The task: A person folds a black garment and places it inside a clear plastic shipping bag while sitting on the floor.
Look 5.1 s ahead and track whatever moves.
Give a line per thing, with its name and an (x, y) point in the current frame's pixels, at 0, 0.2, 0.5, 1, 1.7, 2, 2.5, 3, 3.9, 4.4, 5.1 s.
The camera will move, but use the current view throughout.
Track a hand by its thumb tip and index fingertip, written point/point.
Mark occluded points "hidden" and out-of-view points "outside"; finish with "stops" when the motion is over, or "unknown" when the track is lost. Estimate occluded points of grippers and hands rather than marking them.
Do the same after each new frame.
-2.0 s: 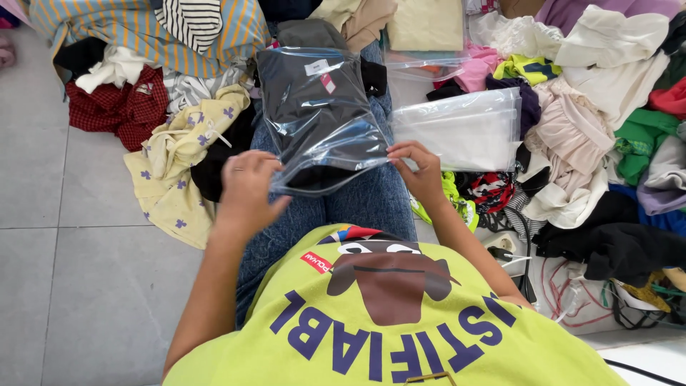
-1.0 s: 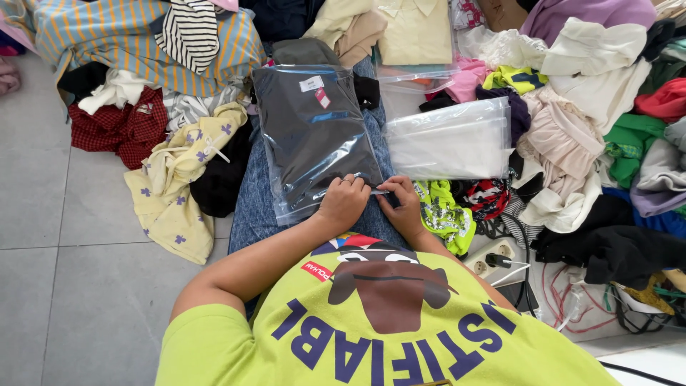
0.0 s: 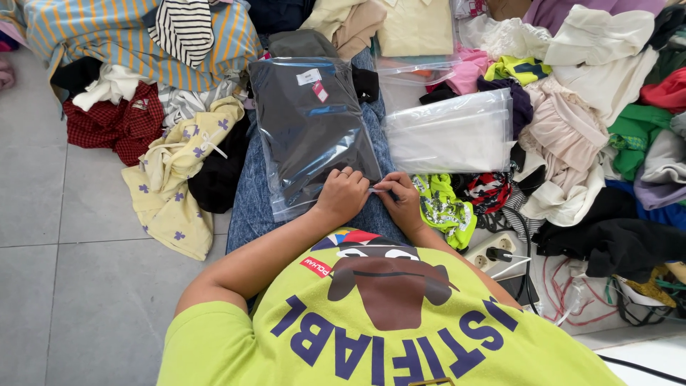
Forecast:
left hand: (368, 186)/(361, 186) (368, 185)/(360, 187) (369, 186)/(362, 186) (363, 189)/(357, 185) (363, 187)/(357, 189) (361, 188)/(355, 188) (363, 188)/(356, 188) (354, 188)/(349, 190) (346, 189)/(340, 191) (350, 189)/(344, 190) (316, 198)/(314, 202)
right hand: (375, 189)/(375, 187) (374, 189)/(375, 187) (374, 191)/(376, 189) (376, 188)/(373, 185) (367, 189)/(368, 189) (365, 191)/(366, 188) (364, 190)/(367, 190) (358, 192)/(360, 191) stops

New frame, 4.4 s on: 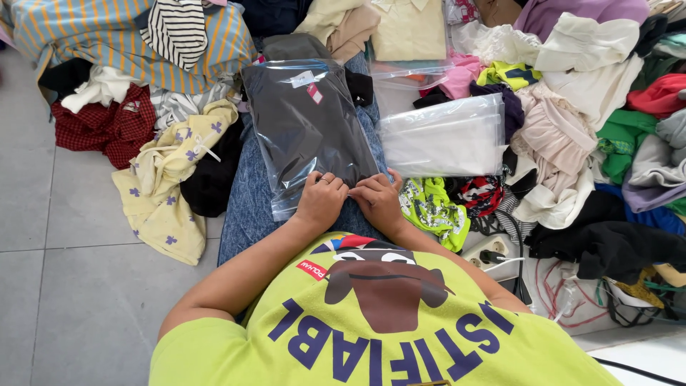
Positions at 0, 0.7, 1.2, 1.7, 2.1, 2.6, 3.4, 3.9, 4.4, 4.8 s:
left hand: (347, 190)/(341, 191) (314, 199)/(311, 203) (320, 191)/(318, 199) (325, 191)/(317, 197) stops
right hand: (350, 192)/(351, 194) (351, 193)/(352, 191) (331, 191)/(330, 191) (331, 192)/(332, 193) (330, 194)/(330, 194) stops

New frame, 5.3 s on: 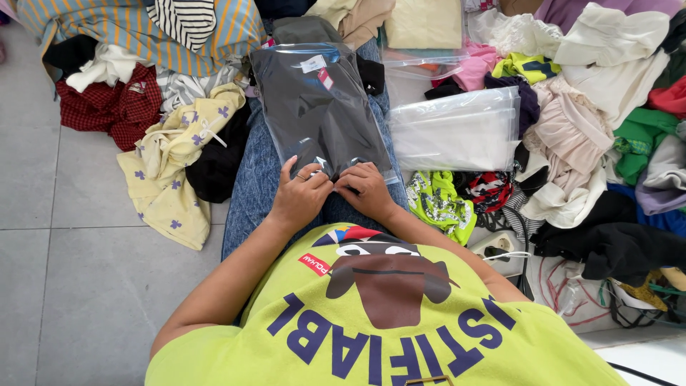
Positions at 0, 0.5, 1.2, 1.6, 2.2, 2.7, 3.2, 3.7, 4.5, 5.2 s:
left hand: (333, 184)/(327, 187) (322, 185)/(316, 187) (327, 186)/(318, 191) (317, 190)/(315, 186) (308, 191)/(307, 191) (315, 188)/(312, 186) (320, 190)/(316, 189) (320, 191)/(316, 190) (318, 189)/(312, 190) (315, 185)/(316, 180)
right hand: (333, 186)/(338, 187) (335, 185)/(337, 184) (329, 188)/(330, 189) (330, 187)/(332, 186) (331, 186)/(331, 186) (329, 189)/(329, 189) (328, 189)/(330, 191) (327, 190)/(329, 191) (328, 191)/(326, 190) (331, 190)/(318, 188)

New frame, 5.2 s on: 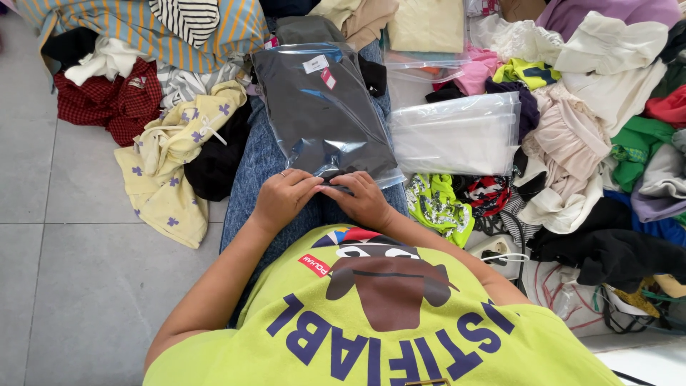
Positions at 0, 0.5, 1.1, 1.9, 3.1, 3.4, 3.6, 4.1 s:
right hand: (336, 191)/(323, 188) (332, 190)/(319, 188) (316, 202)/(320, 187) (317, 197)/(321, 192) (323, 189)/(325, 189) stops

